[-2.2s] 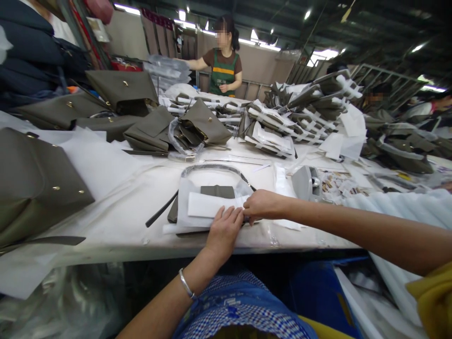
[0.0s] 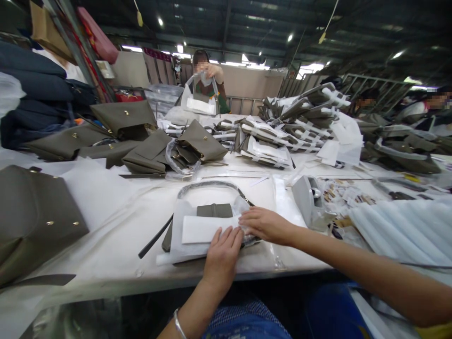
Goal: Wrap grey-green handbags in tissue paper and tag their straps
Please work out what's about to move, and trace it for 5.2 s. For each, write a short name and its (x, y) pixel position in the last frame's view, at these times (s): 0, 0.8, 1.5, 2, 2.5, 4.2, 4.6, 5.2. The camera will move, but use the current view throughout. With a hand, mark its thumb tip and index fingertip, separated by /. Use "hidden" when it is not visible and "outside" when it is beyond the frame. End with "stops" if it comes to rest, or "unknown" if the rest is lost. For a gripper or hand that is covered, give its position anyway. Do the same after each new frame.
grey-green handbag wrapped in tissue paper: (210, 227) (211, 228) (214, 226) (216, 228) (216, 226) (215, 210) (212, 206) (208, 200)
left hand: (233, 245)/(244, 231) (234, 247)/(245, 231) (212, 247)/(225, 229) (200, 253)/(216, 235) (196, 253)/(213, 238) (201, 239)/(205, 221) (196, 236)/(198, 216) (193, 228)/(188, 209)
right hand: (245, 229)/(237, 222) (248, 232)/(241, 220) (256, 243)/(246, 230) (244, 264)/(237, 260) (229, 267)/(229, 256) (238, 255)/(234, 235) unknown

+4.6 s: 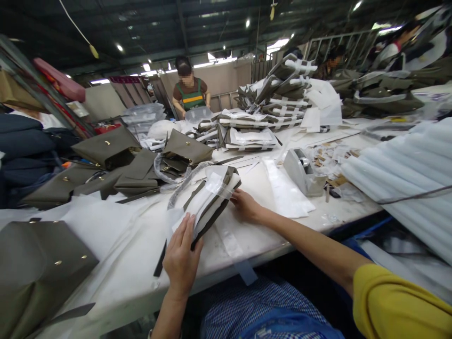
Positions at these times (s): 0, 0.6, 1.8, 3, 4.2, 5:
grey-green handbag wrapped in tissue paper: (205, 203) (199, 199) (235, 223) (232, 225) (236, 223) (235, 227)
left hand: (197, 235)/(192, 216) (193, 229)/(180, 212) (233, 254)/(243, 241) (229, 254)/(237, 236) (227, 260)/(220, 246) (228, 257)/(222, 239)

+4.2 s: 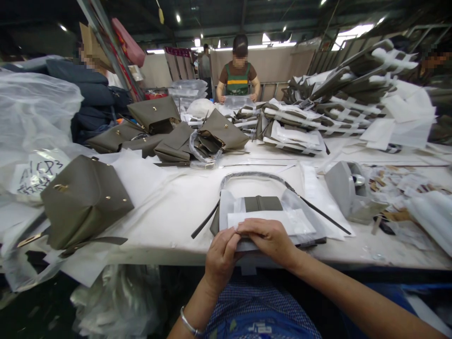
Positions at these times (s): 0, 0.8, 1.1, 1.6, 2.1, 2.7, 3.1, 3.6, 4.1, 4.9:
left hand: (245, 249)/(241, 234) (246, 248)/(245, 229) (246, 248)/(246, 230) (247, 246)/(247, 228) (248, 246)/(248, 227) (240, 243)/(248, 228) (239, 243)/(248, 229) (240, 247)/(246, 232) (240, 247)/(245, 238) (237, 248)/(242, 238)
right hand: (246, 230)/(237, 231) (245, 206)/(240, 203) (236, 207)/(234, 211) (261, 269)/(251, 260) (254, 272)/(251, 273) (255, 269)/(247, 269) (256, 268)/(247, 267) (259, 244)/(247, 245) (255, 267)/(248, 269) (244, 228)/(245, 228)

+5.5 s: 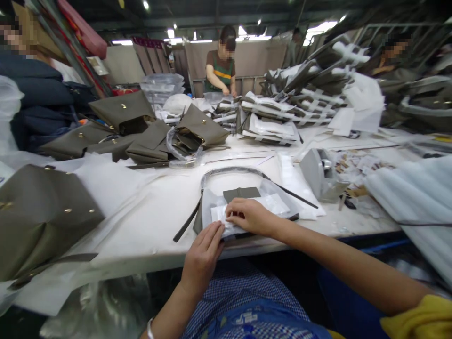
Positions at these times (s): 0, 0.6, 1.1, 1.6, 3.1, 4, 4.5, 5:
grey-green handbag wrapped in tissue paper: (244, 208) (243, 211) (243, 209) (243, 210) (235, 212) (232, 212) (230, 211) (228, 208)
left hand: (220, 242)/(225, 226) (221, 243)/(227, 227) (219, 243)/(226, 227) (221, 243)/(227, 226) (223, 253)/(221, 229) (223, 242)/(221, 229) stops
right hand: (228, 219)/(228, 219) (331, 154)/(328, 157) (356, 175)/(349, 181) (343, 199)/(341, 205) (232, 245)/(235, 245) (225, 244)/(231, 243) unknown

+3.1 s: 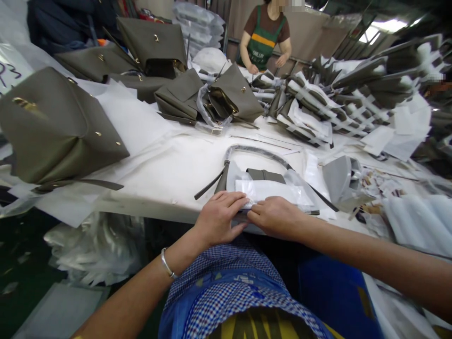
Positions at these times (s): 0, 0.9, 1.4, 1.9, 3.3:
left hand: (246, 222)/(251, 200) (247, 212)/(248, 201) (246, 211)/(249, 201) stops

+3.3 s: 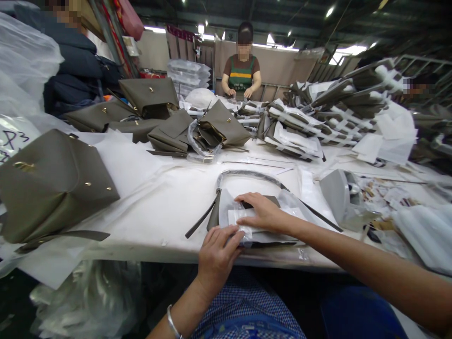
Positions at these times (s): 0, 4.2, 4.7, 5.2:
grey-green handbag wrapped in tissue paper: (256, 219) hidden hidden (290, 192)
coiled strap in plastic wrap: hidden hidden (392, 147) (401, 158)
right hand: (240, 219)/(236, 199) (370, 170)/(375, 169) (401, 145)/(410, 145) (432, 146)/(393, 146)

